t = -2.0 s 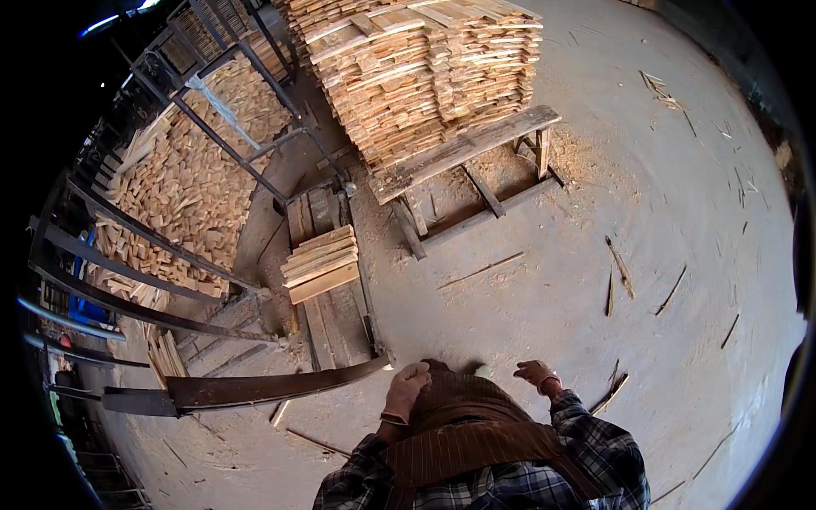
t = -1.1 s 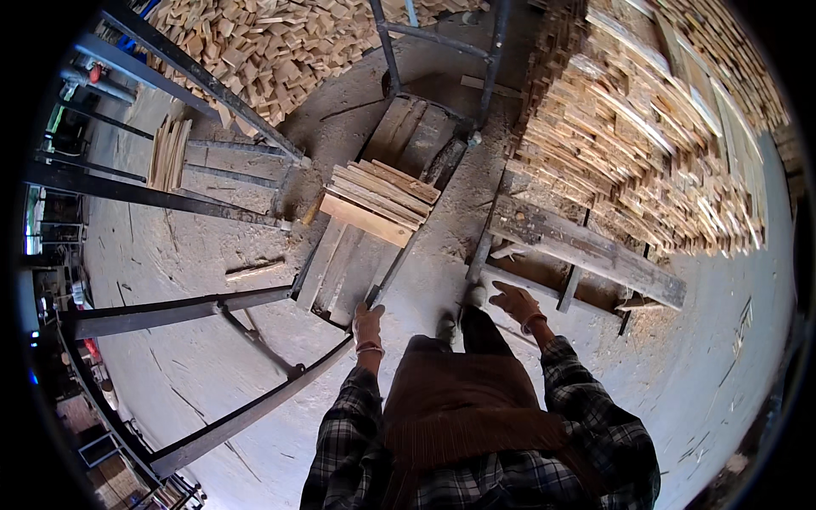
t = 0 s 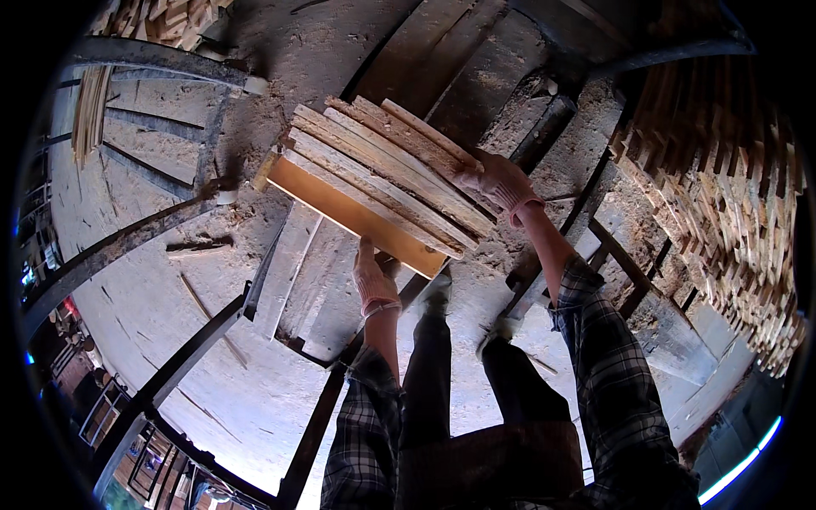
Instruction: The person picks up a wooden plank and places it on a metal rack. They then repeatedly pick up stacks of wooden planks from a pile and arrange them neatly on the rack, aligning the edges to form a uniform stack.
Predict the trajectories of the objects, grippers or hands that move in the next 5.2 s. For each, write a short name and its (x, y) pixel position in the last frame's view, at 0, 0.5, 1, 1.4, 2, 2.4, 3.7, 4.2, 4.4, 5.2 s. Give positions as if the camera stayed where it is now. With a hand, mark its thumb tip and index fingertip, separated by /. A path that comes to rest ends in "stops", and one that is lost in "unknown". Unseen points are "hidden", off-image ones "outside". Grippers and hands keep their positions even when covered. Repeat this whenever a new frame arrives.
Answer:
bundle of short wooden planks: (380, 182) (375, 190) (358, 205) (393, 280) (530, 413) hidden hidden hidden hidden hidden
long wooden bench: (653, 325) (653, 325) (653, 325) (653, 325) (653, 325) (653, 325) (653, 306) (612, 364) (602, 367) (626, 436)
left hand: (365, 237)/(375, 234) (400, 232)/(387, 221) (325, 252)/(319, 244) (323, 305)/(356, 289) (422, 450)/(467, 386) unknown
right hand: (458, 177)/(467, 153) (458, 210)/(463, 180) (428, 190)/(423, 182) (459, 283)/(450, 253) (616, 429)/(599, 387) unknown

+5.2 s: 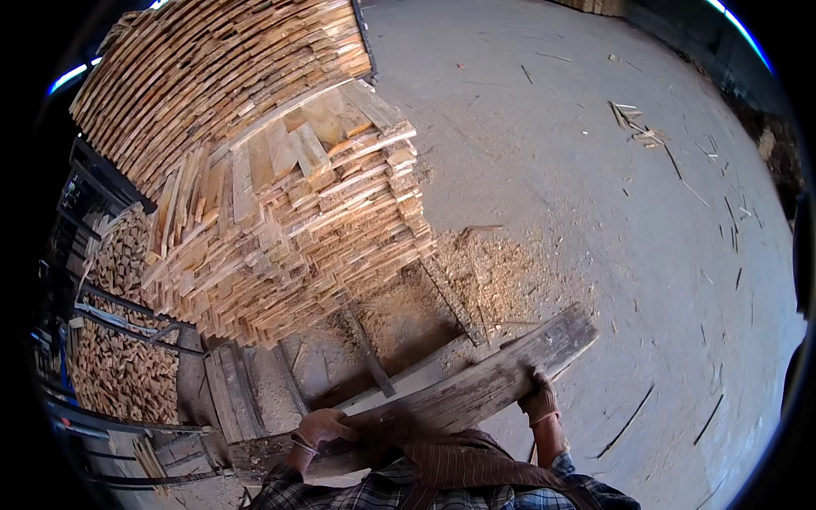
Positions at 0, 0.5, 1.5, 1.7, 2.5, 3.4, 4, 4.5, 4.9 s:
long wooden bench: (440, 405) (522, 334) (558, 184) (547, 161) (513, 94) (479, 54) (453, 41) (432, 31) (411, 25)
left hand: (358, 438)/(350, 425) (472, 324)/(444, 324) (539, 152)/(526, 166) (531, 121)/(519, 134) (500, 61)/(494, 71) (468, 30)/(464, 37) (440, 21)/(436, 27) (420, 18)/(417, 24) (398, 12)/(396, 18)
right hand: (537, 371)/(529, 360) (619, 296)/(607, 291) (613, 140)/(602, 140) (599, 124)/(590, 126) (544, 63)/(538, 66) (499, 34)/(495, 35) (475, 23)/(472, 25) (441, 14)/(440, 16) (418, 10)/(417, 12)

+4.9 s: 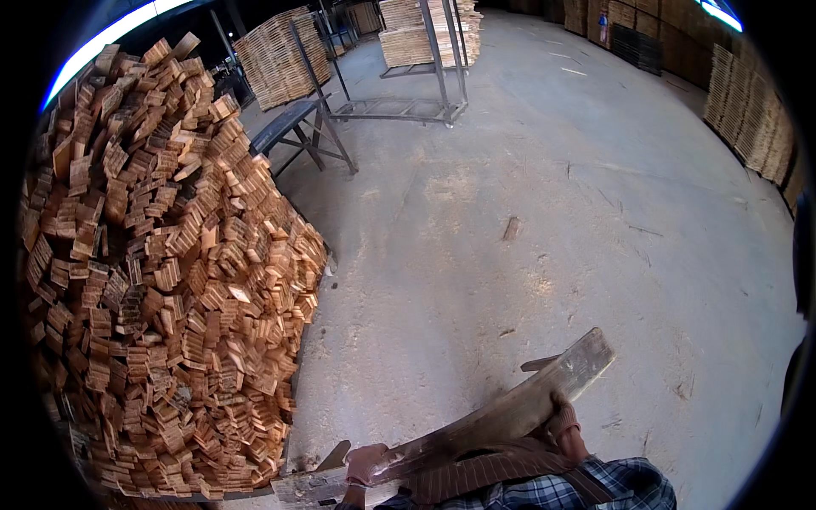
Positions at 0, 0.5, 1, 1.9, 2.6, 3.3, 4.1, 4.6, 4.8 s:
long wooden bench: (474, 431) (463, 288) (437, 199) (395, 127) (374, 106) (354, 100) (315, 110) (290, 125) (281, 129)
left hand: (402, 457)/(386, 458) (404, 325)/(392, 332) (394, 223)/(385, 242) (374, 145)/(372, 158) (362, 108)/(360, 116) (351, 102)/(355, 107) (326, 105)/(332, 109) (308, 109)/(312, 112) (299, 115)/(306, 116)
right hand: (554, 394)/(548, 390) (521, 254)/(517, 255) (473, 169)/(474, 175) (409, 109)/(408, 113) (383, 99)/(383, 103) (347, 96)/(347, 100) (303, 113)/(303, 115) (281, 131)/(281, 133) (268, 138)/(267, 139)

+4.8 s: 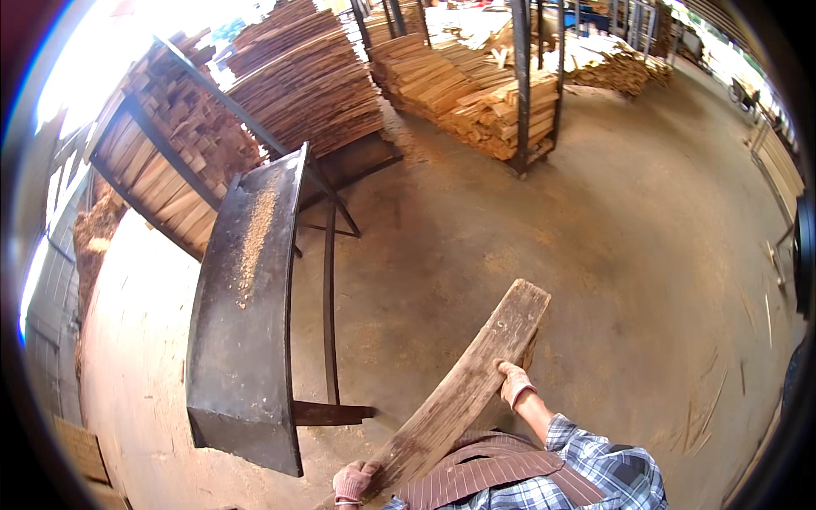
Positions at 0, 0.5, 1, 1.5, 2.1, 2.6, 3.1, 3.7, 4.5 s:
long wooden bench: (449, 408) (463, 312) (438, 241) (422, 172) (399, 128) (387, 116) (352, 137) (350, 148) (347, 150)
left hand: (378, 463)/(367, 470) (408, 362)/(402, 380) (397, 249)/(391, 267) (390, 183)/(390, 196) (364, 120)/(360, 131) (346, 102)/(342, 110) (324, 126)/(318, 136) (327, 137)/(319, 140) (322, 152)/(322, 156)
right hand: (500, 365)/(496, 361) (497, 260)/(493, 257) (472, 186)/(468, 186) (439, 132)/(436, 134) (428, 87)/(428, 93) (427, 91)/(424, 93) (389, 105)/(388, 110) (386, 124)/(386, 132) (389, 118)/(389, 123)

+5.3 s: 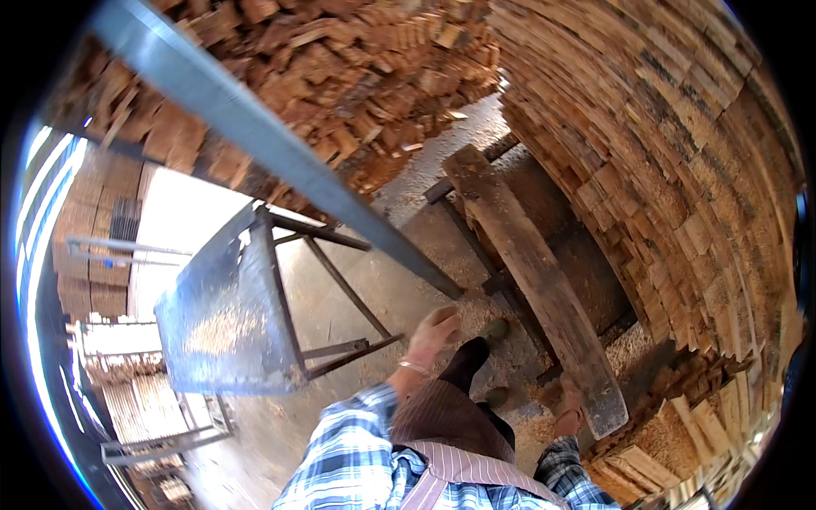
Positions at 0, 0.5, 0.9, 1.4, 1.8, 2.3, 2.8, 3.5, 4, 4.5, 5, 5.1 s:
dark metal work table: (223, 319) (223, 319) (216, 335) (215, 343) (256, 336) (268, 333) stops
left hand: (454, 317)/(458, 313) (267, 392)/(290, 382) (250, 389)/(263, 377) (254, 402)/(265, 390) (305, 409)/(316, 394) (308, 412)/(320, 396) (291, 400)/(304, 385) (326, 423)/(329, 405) (410, 355)/(389, 318) (408, 352)/(369, 311) (400, 364)/(375, 332) (402, 362)/(378, 328)
right hand: (573, 374)/(561, 376) (502, 372)/(499, 368) (355, 365)/(359, 355) (288, 375)/(295, 369) (353, 362)/(365, 359) (379, 347)/(396, 336) (505, 377)/(511, 372) (524, 449)/(530, 441) (676, 489)/(690, 459) (552, 398)/(556, 363) (582, 358)/(576, 346) (594, 342)/(588, 336)

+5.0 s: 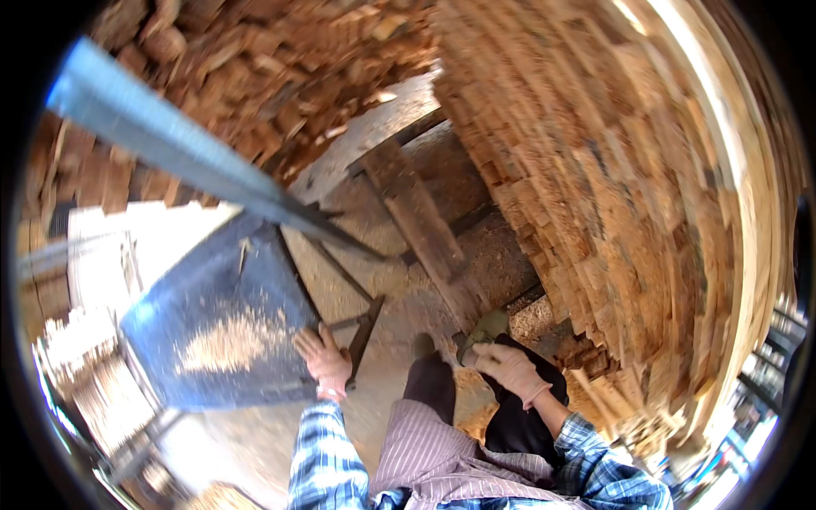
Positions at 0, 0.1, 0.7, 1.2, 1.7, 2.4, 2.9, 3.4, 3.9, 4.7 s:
left hand: (341, 348)/(318, 324) (342, 347)/(320, 322) (359, 337)/(351, 318) (342, 344)/(327, 337) (340, 341)/(335, 341) (360, 333)/(357, 335) (373, 328)/(367, 323) (270, 272)/(279, 258) unknown
right hand: (481, 363)/(479, 349) (492, 351)/(490, 341) (517, 321)/(516, 308) (505, 368)/(508, 356) (491, 370)/(493, 351) (336, 228)/(342, 164) (219, 208)/(221, 177) (77, 363)/(75, 150) unknown

